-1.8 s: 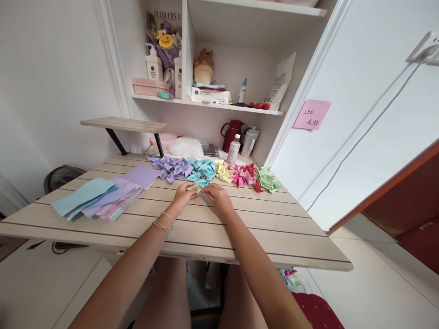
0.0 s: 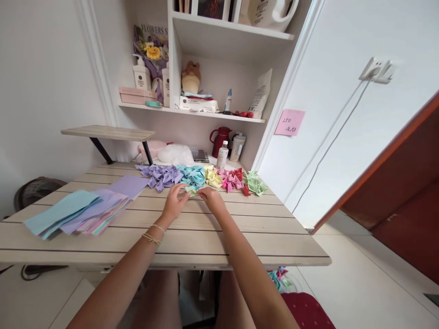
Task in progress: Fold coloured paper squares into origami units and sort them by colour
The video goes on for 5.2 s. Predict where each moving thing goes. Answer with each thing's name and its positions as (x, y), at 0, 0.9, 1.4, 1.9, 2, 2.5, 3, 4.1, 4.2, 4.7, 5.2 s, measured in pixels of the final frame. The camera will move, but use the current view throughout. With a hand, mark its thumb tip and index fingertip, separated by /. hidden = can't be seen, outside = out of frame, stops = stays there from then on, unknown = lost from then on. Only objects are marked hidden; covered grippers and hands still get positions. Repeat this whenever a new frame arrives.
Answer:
light blue paper square: (62, 210) (74, 209) (80, 208) (86, 206) (86, 206) (197, 195) (203, 197) (196, 197) (198, 197) stops
right hand: (200, 193)/(197, 193) (260, 195)/(258, 191) (253, 198)/(250, 195) (248, 197)/(246, 195) (247, 197)/(245, 194) (215, 187)/(202, 191) (216, 196)/(218, 182) (199, 210)/(196, 208) (200, 207)/(199, 206) (202, 209)/(198, 203) (204, 201)/(209, 188)

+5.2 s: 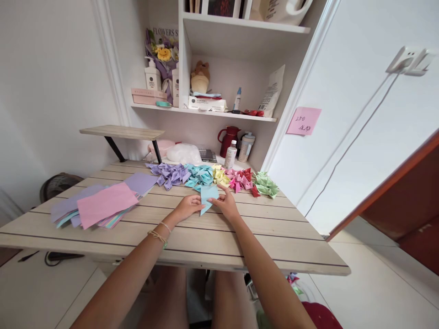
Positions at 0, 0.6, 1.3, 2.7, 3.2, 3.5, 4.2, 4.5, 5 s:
light blue paper square: (208, 196) (205, 192) (205, 200) (204, 206) (207, 204) (205, 199) stops
left hand: (207, 208)/(206, 204) (199, 196)/(202, 195) (206, 205)/(204, 190) (202, 202)/(205, 193) (204, 203)/(203, 197) (200, 194)/(200, 196) (197, 195)/(198, 195) (204, 204)/(202, 192) (204, 200)/(201, 196)
right hand: (211, 199)/(216, 187) (215, 196)/(212, 202) (210, 202)/(211, 196) (206, 203)/(204, 194) (213, 200)/(212, 197) (215, 198)/(211, 194) (212, 200)/(212, 194) (209, 204)/(209, 195) (211, 201)/(209, 199)

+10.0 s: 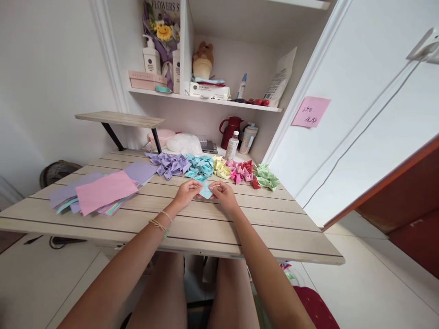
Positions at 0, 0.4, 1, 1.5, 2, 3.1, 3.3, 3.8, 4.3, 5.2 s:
left hand: (203, 189)/(202, 187) (206, 194)/(205, 188) (204, 189)/(202, 192) (207, 192)/(203, 191) (207, 197)/(206, 196) (202, 186)/(201, 189) (206, 194)/(206, 185) (206, 200)/(200, 191) (208, 202)/(201, 193) (206, 194)/(200, 185)
right hand: (210, 189)/(209, 187) (208, 192)/(205, 189) (208, 192)/(205, 196) (213, 193)/(209, 190) (210, 192)/(207, 187) (208, 196)/(206, 196) (211, 192)/(210, 193) (208, 194)/(207, 191) (208, 196)/(205, 188) (208, 194)/(210, 191)

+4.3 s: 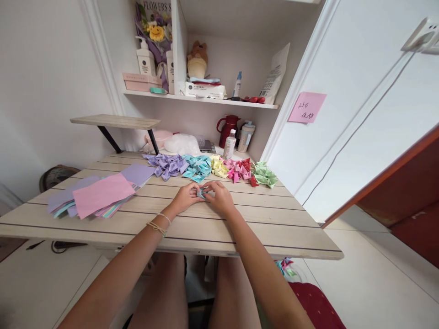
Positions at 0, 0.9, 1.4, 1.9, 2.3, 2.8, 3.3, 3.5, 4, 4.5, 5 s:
pink paper square: (103, 195) (103, 195) (103, 195) (103, 195) (103, 195) (102, 194) (179, 188) (202, 188) (204, 188) (195, 183) (193, 190)
left hand: (205, 202)/(199, 193) (203, 194)/(197, 185) (201, 191)/(199, 183) (194, 178)/(192, 177) (191, 161)/(187, 158) (127, 202)/(128, 201) (172, 177)/(170, 175) (191, 177)/(189, 177) (195, 188)/(197, 185) (185, 179)/(185, 176) (193, 187)/(194, 184)
right hand: (206, 196)/(202, 188) (205, 194)/(207, 191) (211, 187)/(209, 187) (215, 184)/(213, 183) (216, 185)/(212, 186) (209, 190)/(206, 190) (208, 189)/(205, 179) (207, 190)/(205, 186) (215, 184)/(211, 184) (212, 191)/(205, 184) (202, 199)/(198, 192)

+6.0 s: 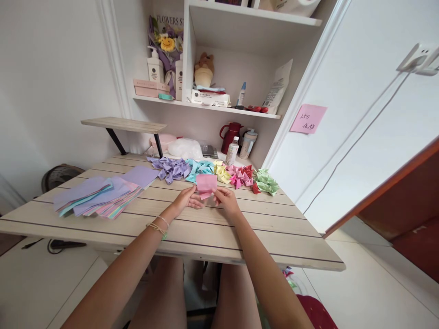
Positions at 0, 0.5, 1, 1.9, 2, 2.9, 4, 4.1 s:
pink paper square: (206, 186) (200, 196) (205, 194) (207, 197) (206, 197) (208, 196) (203, 195) (203, 194)
left hand: (198, 188)/(203, 194) (201, 198)/(203, 190) (204, 198)/(198, 179) (205, 201)/(202, 182) (204, 201)/(202, 182) (204, 199)/(206, 193) (201, 195)/(201, 191) (204, 198)/(203, 190)
right hand: (213, 192)/(210, 192) (207, 201)/(207, 202) (209, 197)/(212, 194) (207, 200)/(207, 191) (207, 200)/(207, 191) (214, 195)/(212, 192) (211, 197)/(210, 192) (209, 199)/(208, 192)

